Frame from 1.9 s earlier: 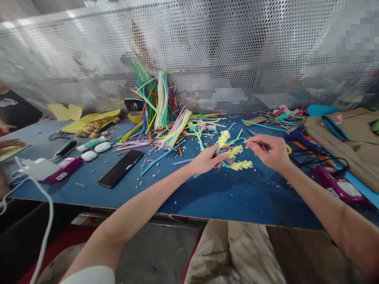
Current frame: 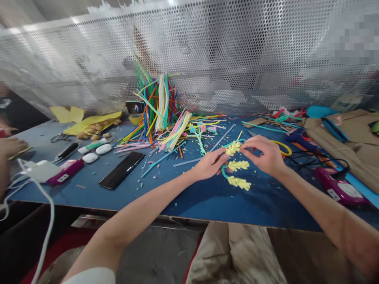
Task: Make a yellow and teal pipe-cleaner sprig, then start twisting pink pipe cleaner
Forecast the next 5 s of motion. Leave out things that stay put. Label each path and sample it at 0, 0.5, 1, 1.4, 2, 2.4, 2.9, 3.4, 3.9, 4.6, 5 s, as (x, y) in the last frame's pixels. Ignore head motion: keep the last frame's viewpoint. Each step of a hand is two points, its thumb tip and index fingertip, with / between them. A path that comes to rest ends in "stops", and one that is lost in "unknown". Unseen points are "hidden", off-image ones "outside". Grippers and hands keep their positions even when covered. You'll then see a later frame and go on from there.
yellow and teal pipe-cleaner sprig: (235, 165) (233, 166) (228, 165) (227, 164) (227, 164) (227, 164) (228, 156) (228, 145) (228, 148) (229, 153) (230, 153)
left hand: (230, 156)/(231, 160) (230, 155)/(233, 162) (229, 156)/(234, 161) (229, 156)/(234, 161) (229, 156)/(233, 161) (229, 155)/(233, 161) (226, 149)/(229, 155) (225, 149)/(223, 149) (218, 150)/(225, 143) (216, 151)/(228, 150) (220, 154)/(226, 149)
right hand: (243, 152)/(242, 151) (245, 152)/(243, 151) (245, 153)/(244, 151) (245, 151)/(245, 150) (246, 153)/(245, 151) (245, 152)/(246, 151) (249, 146)/(246, 142) (243, 153)/(242, 145) (241, 150)/(242, 146) (244, 152)/(240, 152) (246, 153)/(242, 152)

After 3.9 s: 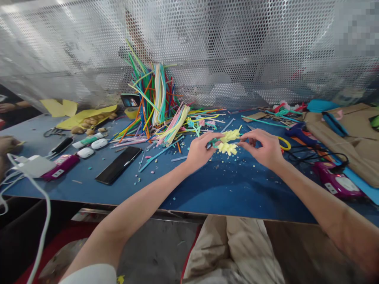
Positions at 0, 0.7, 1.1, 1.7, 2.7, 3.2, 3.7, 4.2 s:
yellow and teal pipe-cleaner sprig: (227, 142) (228, 147) (229, 148) (231, 155) (228, 142) (228, 141) (224, 139) (224, 141)
left hand: (217, 144)/(224, 138) (215, 146)/(227, 144) (219, 149)/(225, 144) (221, 153)/(228, 152) (224, 148)/(218, 145) (225, 148)/(217, 148) (221, 145)/(214, 147) (224, 150)/(220, 151)
right hand: (240, 145)/(242, 140) (243, 147)/(240, 146) (245, 148)/(242, 147) (245, 147)/(242, 148) (243, 144)/(244, 144) (242, 142)/(243, 144) (244, 148)/(241, 147) (245, 148)/(240, 147)

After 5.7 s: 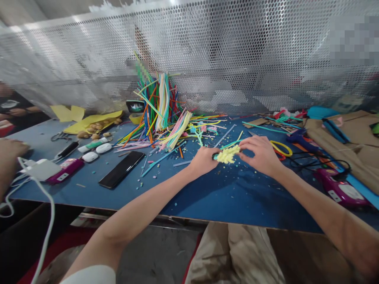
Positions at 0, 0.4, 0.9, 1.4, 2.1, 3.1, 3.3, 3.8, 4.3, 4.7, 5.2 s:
yellow and teal pipe-cleaner sprig: (227, 155) (226, 159) (226, 158) (229, 165) (227, 165) (226, 166) (226, 166) (226, 161) (225, 158) stops
left hand: (217, 161)/(223, 155) (217, 161)/(222, 157) (218, 161)/(222, 157) (221, 164)/(224, 160) (221, 162)/(226, 159) (226, 162)/(230, 162) (226, 163)/(231, 162) (226, 161)/(229, 158) (226, 159)/(228, 157) (226, 158)/(228, 158) (225, 157)/(227, 154)
right hand: (239, 154)/(241, 153) (237, 155)/(239, 155) (236, 157)/(235, 152) (242, 161)/(234, 159) (239, 160)/(236, 161) (238, 163)/(234, 165) (239, 162)/(234, 165) (240, 160)/(235, 161) (242, 161)/(237, 158) (243, 157)/(238, 156) (241, 155)/(239, 155)

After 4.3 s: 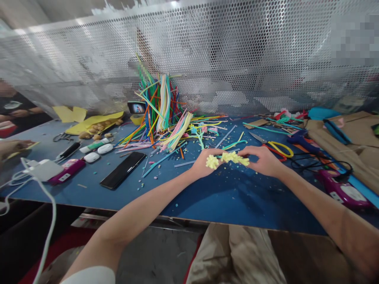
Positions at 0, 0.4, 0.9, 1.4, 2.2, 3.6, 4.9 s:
yellow and teal pipe-cleaner sprig: (226, 159) (225, 158) (225, 158) (225, 158) (231, 146) (230, 140) (227, 141)
left hand: (227, 160)/(229, 158) (227, 159)/(228, 159) (226, 158)/(228, 155) (226, 158)/(229, 156) (223, 153)/(223, 148) (222, 147)/(224, 153) (224, 150)/(221, 151)
right hand: (243, 162)/(238, 159) (244, 158)/(239, 156) (242, 156)/(240, 156) (243, 156)/(240, 156) (250, 147)/(248, 143) (248, 147)/(244, 139) (248, 148)/(246, 147)

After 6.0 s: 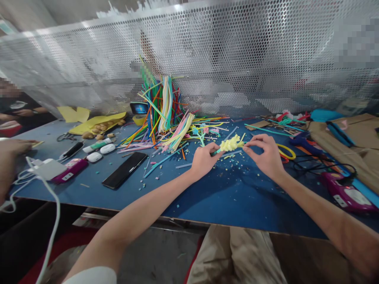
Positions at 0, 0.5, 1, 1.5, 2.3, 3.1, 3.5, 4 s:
left hand: (224, 152)/(217, 154) (225, 151)/(217, 155) (226, 151)/(215, 156) (228, 152)/(222, 155) (226, 151)/(225, 160) (224, 147)/(219, 154) stops
right hand: (245, 148)/(246, 148) (247, 147)/(248, 146) (245, 148)/(244, 142) (245, 148)/(245, 143) (246, 147)/(246, 143) (248, 145)/(248, 141) stops

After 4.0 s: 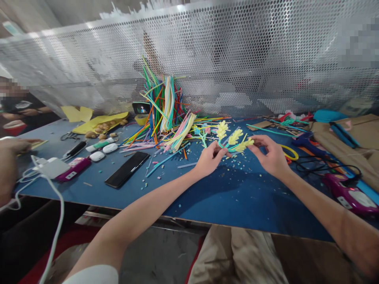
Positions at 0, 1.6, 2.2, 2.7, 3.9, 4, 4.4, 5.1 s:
yellow and teal pipe-cleaner sprig: (232, 140) (241, 151) stops
left hand: (228, 149)/(223, 154) (231, 154)/(227, 159) (232, 156)/(229, 161) stops
right hand: (250, 147)/(250, 140) (273, 143)/(253, 136) (245, 156)/(243, 149) (245, 157)/(242, 150) (245, 157)/(242, 152) stops

